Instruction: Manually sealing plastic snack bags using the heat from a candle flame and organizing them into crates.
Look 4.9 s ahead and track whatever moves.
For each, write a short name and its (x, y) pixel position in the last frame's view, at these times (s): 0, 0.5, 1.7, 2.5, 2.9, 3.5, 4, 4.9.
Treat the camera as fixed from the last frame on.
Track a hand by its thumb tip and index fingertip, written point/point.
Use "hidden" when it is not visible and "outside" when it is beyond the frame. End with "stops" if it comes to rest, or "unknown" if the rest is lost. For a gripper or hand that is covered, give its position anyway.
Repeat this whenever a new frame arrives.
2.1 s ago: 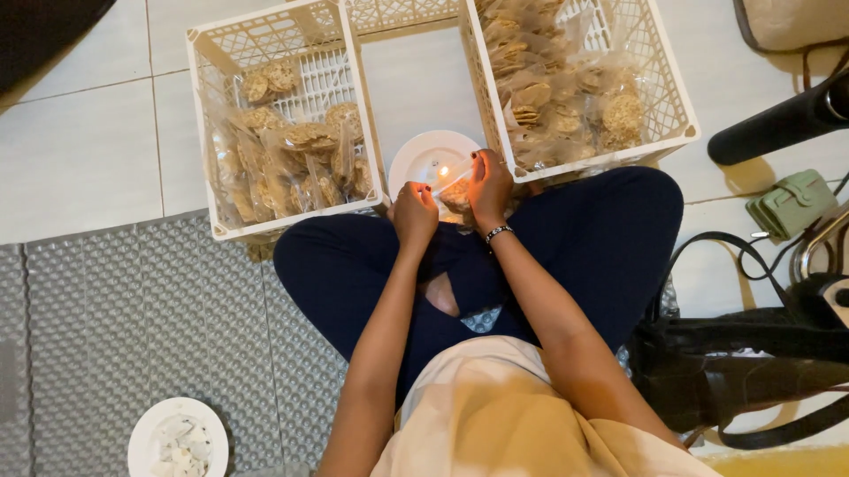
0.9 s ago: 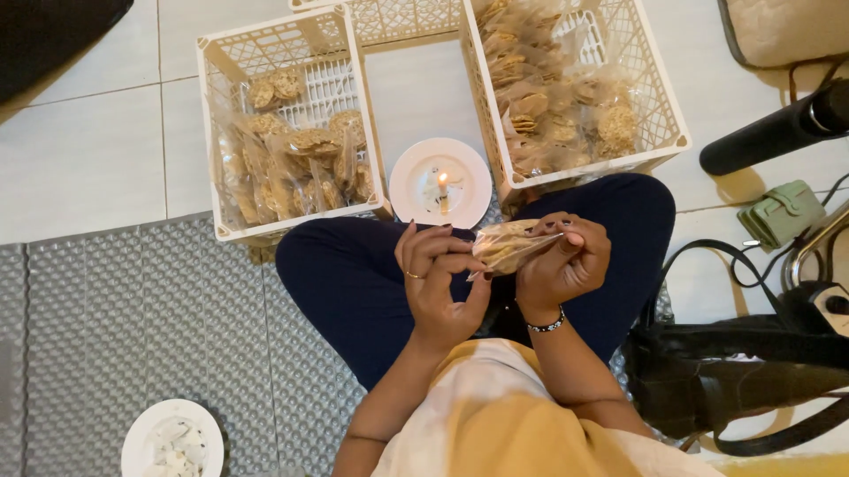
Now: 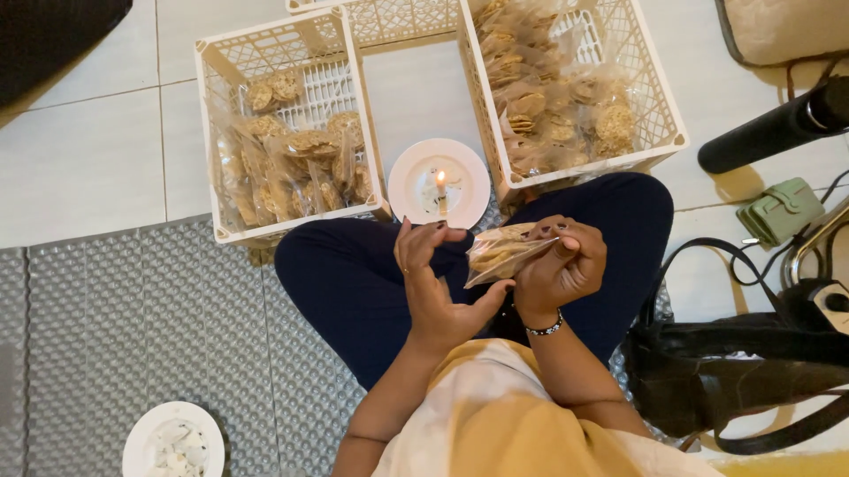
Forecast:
left hand: (514, 275)/(449, 226) (533, 286)/(461, 235) (509, 254)/(476, 228) (499, 246)/(485, 228) (503, 247)/(485, 228) (492, 246)/(468, 231) (488, 246)/(466, 228) (477, 244)/(475, 247)
right hand: (577, 238)/(555, 230) (577, 244)/(555, 236) (561, 240)/(541, 232) (546, 230)/(534, 222) (547, 224)/(533, 220) (549, 221)/(535, 217) (551, 214)/(536, 213) (555, 213)/(539, 211)

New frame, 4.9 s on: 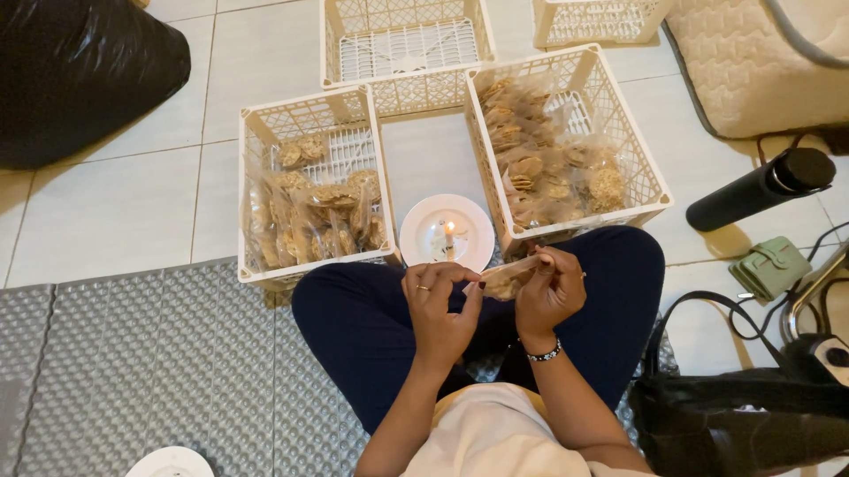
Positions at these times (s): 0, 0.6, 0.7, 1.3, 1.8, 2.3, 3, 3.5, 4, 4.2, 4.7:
clear plastic bag of round crackers: (505, 280) (505, 279) (505, 278) (506, 278) (494, 280) (482, 282) (476, 279) (467, 272) (467, 259) (465, 255) (462, 253)
left hand: (480, 277)/(478, 279) (481, 279)/(471, 286) (482, 281)/(469, 289) (461, 277)/(448, 251) (483, 272)/(493, 259) (461, 263)/(469, 254) (451, 259)/(460, 252) (444, 246)/(451, 244) (443, 235)/(452, 231) (443, 235)/(448, 233) (438, 235)/(444, 234)
right hand: (549, 250)/(535, 250) (549, 249)/(535, 250) (549, 247)/(534, 250) (551, 240)/(536, 244) (523, 241)/(508, 233) (492, 242)/(490, 237) (481, 224)/(476, 228) (473, 234)/(469, 236) (468, 219)/(467, 222) stops

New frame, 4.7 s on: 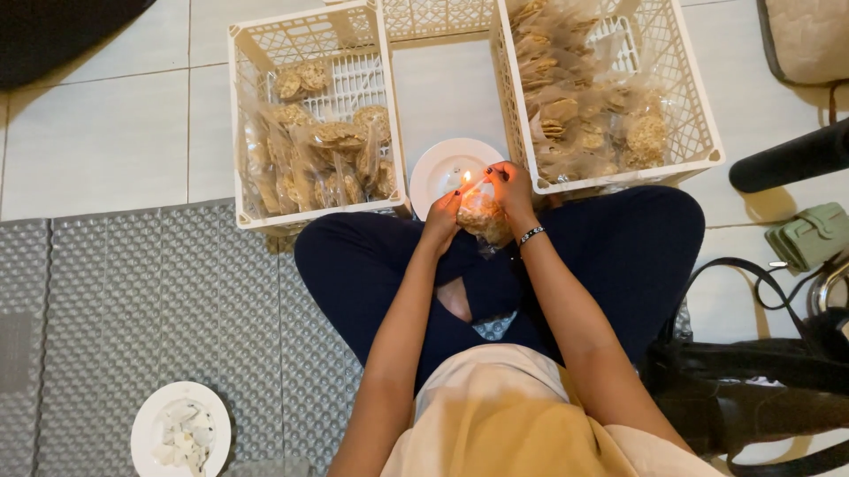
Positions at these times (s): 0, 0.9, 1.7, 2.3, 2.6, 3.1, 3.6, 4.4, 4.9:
left hand: (457, 191)/(463, 188) (451, 197)/(457, 195) (450, 204)/(456, 200) (449, 206)/(457, 200) (447, 210)/(455, 203) (446, 209)/(454, 203) (449, 198)/(458, 195) (453, 188)/(458, 188) (455, 186)/(460, 186)
right hand: (488, 169)/(486, 176) (482, 175)/(481, 179) (477, 180)/(478, 186) (474, 182)/(473, 185) (474, 183)/(473, 185) (473, 181)/(473, 186) (481, 174)/(480, 180) (485, 167)/(482, 175) (487, 166)/(485, 173)

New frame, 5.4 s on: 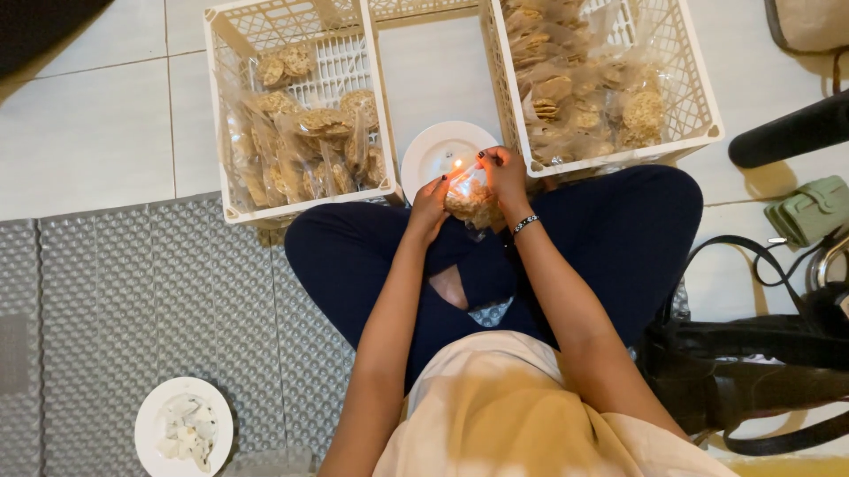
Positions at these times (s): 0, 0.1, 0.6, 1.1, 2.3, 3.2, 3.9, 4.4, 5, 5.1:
clear plastic bag of round crackers: (471, 196) (471, 196) (466, 201) (465, 203) (467, 213) (484, 246) (485, 256) (486, 257) stops
left hand: (447, 175)/(451, 175) (445, 176)/(449, 176) (441, 182)/(447, 180) (438, 186)/(445, 184) (441, 203)/(450, 193) (503, 268)/(444, 218) (509, 262)/(472, 229) (528, 276)/(428, 194) (517, 256)/(441, 198) (523, 258)/(454, 196)
right hand: (479, 153)/(476, 159) (477, 156)/(476, 161) (475, 161)/(473, 166) (471, 161)/(471, 169) (474, 175)/(471, 177) (531, 225)/(520, 223) (527, 236)/(516, 235) (520, 240)/(514, 236) stops

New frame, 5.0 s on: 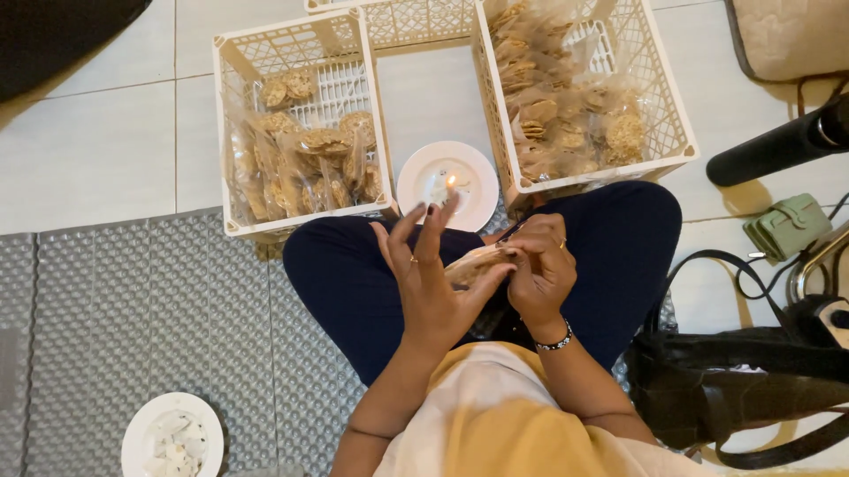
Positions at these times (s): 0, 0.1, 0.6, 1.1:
left hand: (509, 259)/(437, 201) (515, 261)/(450, 200) (494, 247)/(489, 252) (502, 261)/(484, 225)

